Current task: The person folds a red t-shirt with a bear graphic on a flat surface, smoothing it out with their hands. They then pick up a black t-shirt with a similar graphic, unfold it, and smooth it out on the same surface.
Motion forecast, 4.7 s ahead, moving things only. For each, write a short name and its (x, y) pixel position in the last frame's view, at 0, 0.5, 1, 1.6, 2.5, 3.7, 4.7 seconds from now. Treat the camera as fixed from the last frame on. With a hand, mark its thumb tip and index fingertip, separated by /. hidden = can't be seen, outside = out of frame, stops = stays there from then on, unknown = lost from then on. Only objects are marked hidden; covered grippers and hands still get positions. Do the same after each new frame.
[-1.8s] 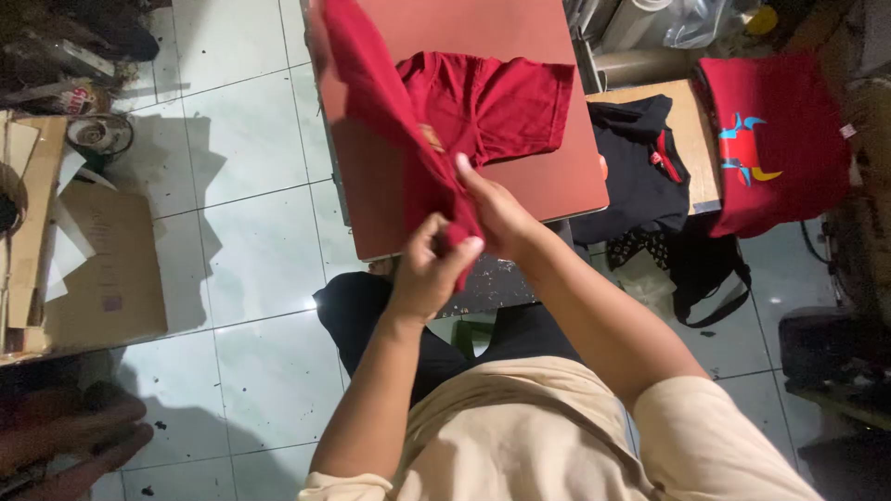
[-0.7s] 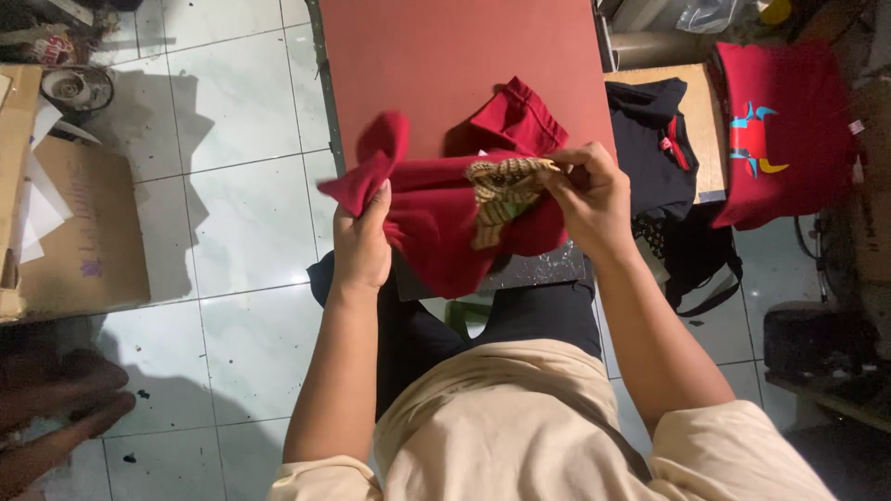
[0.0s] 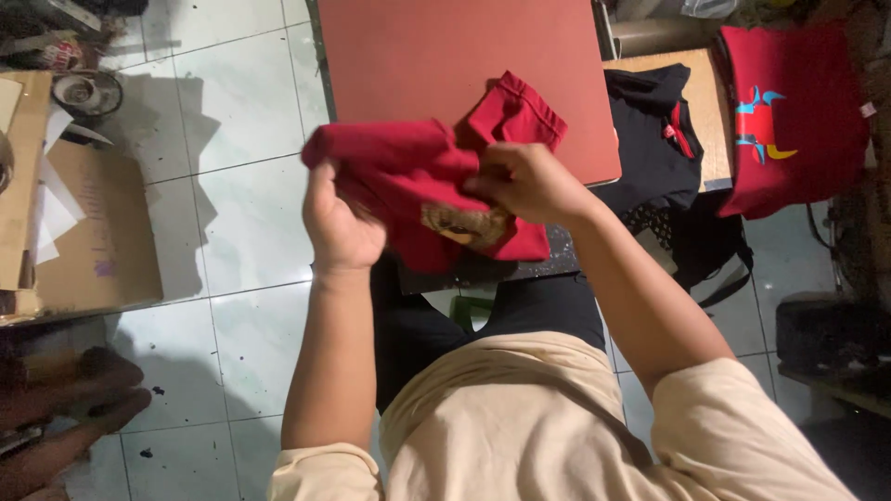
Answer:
red t-shirt with bear graphic: (439, 188) (481, 186) (479, 194) (480, 196) (480, 196) (479, 206) (473, 206)
left hand: (335, 154)/(347, 133) (473, 188)/(469, 159) (492, 213)/(482, 201) (485, 194)/(475, 177) (491, 193)/(471, 172) (467, 186)/(465, 179) (452, 178)/(454, 185)
right hand: (468, 194)/(479, 190) (483, 195)/(478, 162) (518, 208)/(514, 176) (512, 192)/(509, 168) (511, 176)/(511, 165) (490, 186)/(490, 171) (486, 211)/(487, 192)

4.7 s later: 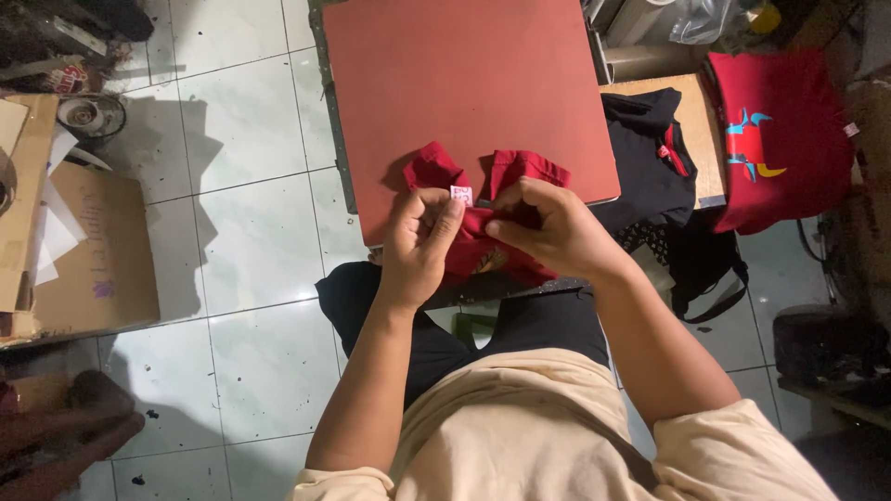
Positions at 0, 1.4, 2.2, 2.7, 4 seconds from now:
left hand: (461, 199)/(463, 205) (439, 203)/(418, 201) (452, 238)/(430, 217) (424, 207)/(399, 194) (407, 193)/(398, 182)
right hand: (493, 230)/(493, 211) (539, 195)/(549, 173) (566, 187)/(568, 142) (562, 185)/(569, 174) (548, 182)/(558, 174)

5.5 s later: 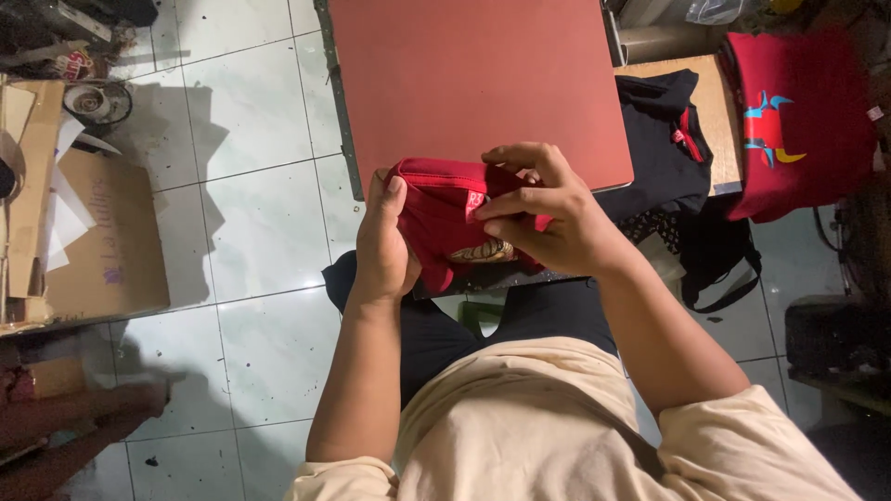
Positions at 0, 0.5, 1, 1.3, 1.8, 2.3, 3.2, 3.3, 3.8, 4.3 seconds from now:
red t-shirt with bear graphic: (459, 225) (466, 228) (485, 235) (490, 236) stops
left hand: (399, 178)/(403, 186) (423, 192)/(430, 196) (499, 223)/(480, 199) (491, 223)/(471, 195) (491, 225)/(471, 189) (495, 234)/(477, 172) (493, 229)/(483, 217) (488, 220)/(484, 216) (474, 212)/(466, 206) (457, 214)/(447, 196)
right hand: (482, 226)/(479, 212) (488, 212)/(494, 180) (490, 213)/(495, 168) (503, 207)/(504, 169) (504, 208)/(513, 176) (501, 218)/(502, 181) (495, 217)/(497, 180) (496, 216)/(498, 182) (506, 193)/(507, 171) (534, 198)/(535, 186)

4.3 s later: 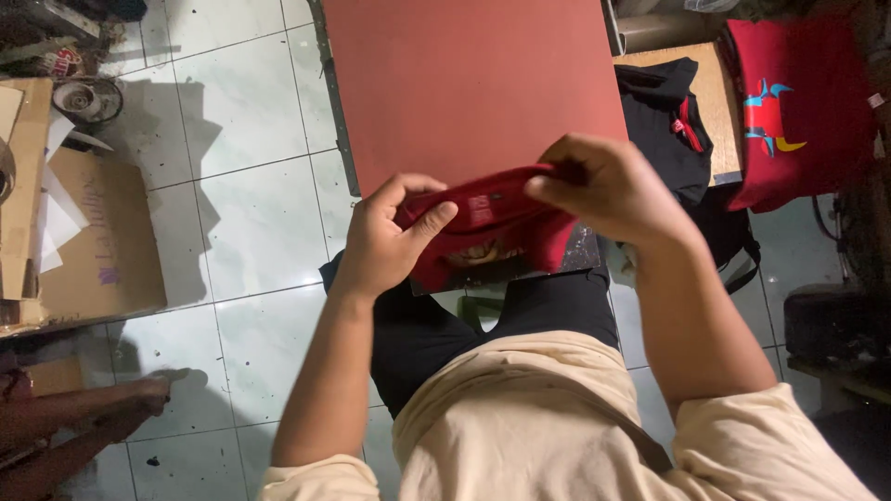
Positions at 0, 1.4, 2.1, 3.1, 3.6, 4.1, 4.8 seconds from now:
red t-shirt with bear graphic: (490, 234) (487, 150) (497, 128) (478, 91) (477, 106) (481, 101) outside
left hand: (455, 207)/(445, 188) (373, 174)/(382, 180) (373, 141)/(350, 80) (375, 163)/(374, 169) (391, 178)/(372, 183) (364, 141)/(370, 148) outside
right hand: (534, 189)/(534, 177) (593, 145)/(590, 161) (620, 101)/(658, 57) (591, 140)/(597, 135) (583, 138)/(595, 136) (592, 101)/(595, 95) outside

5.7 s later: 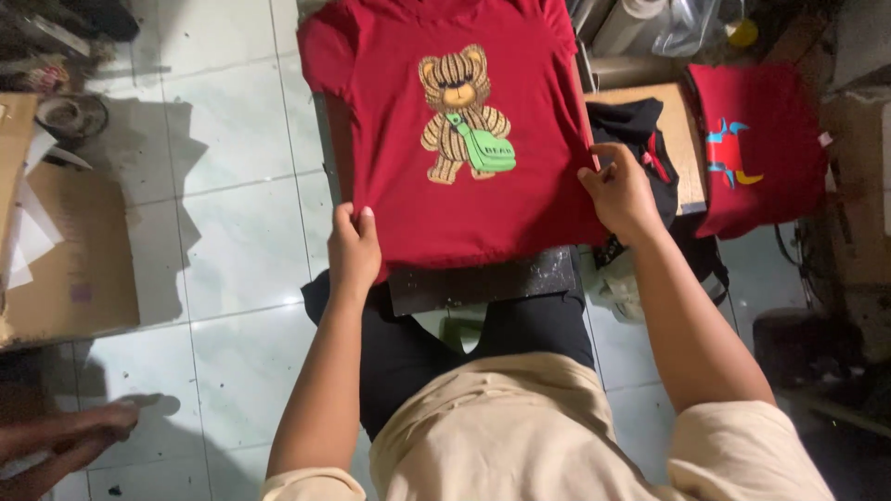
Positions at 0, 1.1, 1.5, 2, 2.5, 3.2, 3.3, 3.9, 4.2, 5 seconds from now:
red t-shirt with bear graphic: (464, 118) (463, 120) (460, 121) (463, 125) (463, 122) (463, 144) (462, 142) (463, 134) (461, 133) (460, 126)
left hand: (365, 211)/(358, 210) (451, 189)/(430, 141) (451, 188)/(430, 139) (451, 190)/(430, 142) (375, 210)/(352, 195) (361, 236)/(353, 234) (364, 229)/(350, 226) (480, 180)/(466, 154) (470, 167)/(463, 159) (469, 165)/(457, 163)
right hand: (582, 175)/(593, 155) (503, 165)/(523, 124) (488, 130)/(504, 88) (502, 178)/(513, 133) (581, 179)/(597, 160) (590, 195)/(598, 187) (585, 194)/(598, 182) (485, 175)/(493, 165) (486, 172)/(496, 161) (478, 170)/(485, 160)

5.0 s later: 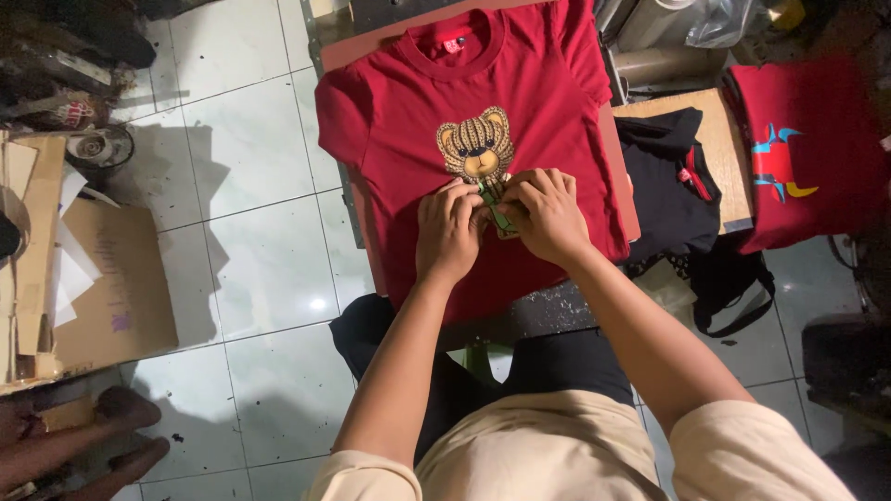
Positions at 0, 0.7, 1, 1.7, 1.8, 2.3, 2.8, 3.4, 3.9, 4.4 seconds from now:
left hand: (492, 209)/(479, 206) (485, 213)/(478, 207) (485, 225)/(485, 189) (413, 256)/(387, 234) (402, 258)/(377, 244) (382, 261)/(381, 251) (495, 232)/(486, 192) (495, 248)/(472, 182) (487, 203)/(476, 177) (478, 192)/(474, 186)
right hand: (501, 210)/(508, 200) (502, 213)/(506, 195) (492, 220)/(494, 177) (606, 204)/(623, 195) (613, 206)/(627, 210) (620, 218)/(630, 212) (508, 228)/(494, 185) (489, 219)/(487, 164) (495, 199)/(502, 175) (501, 187)/(509, 178)

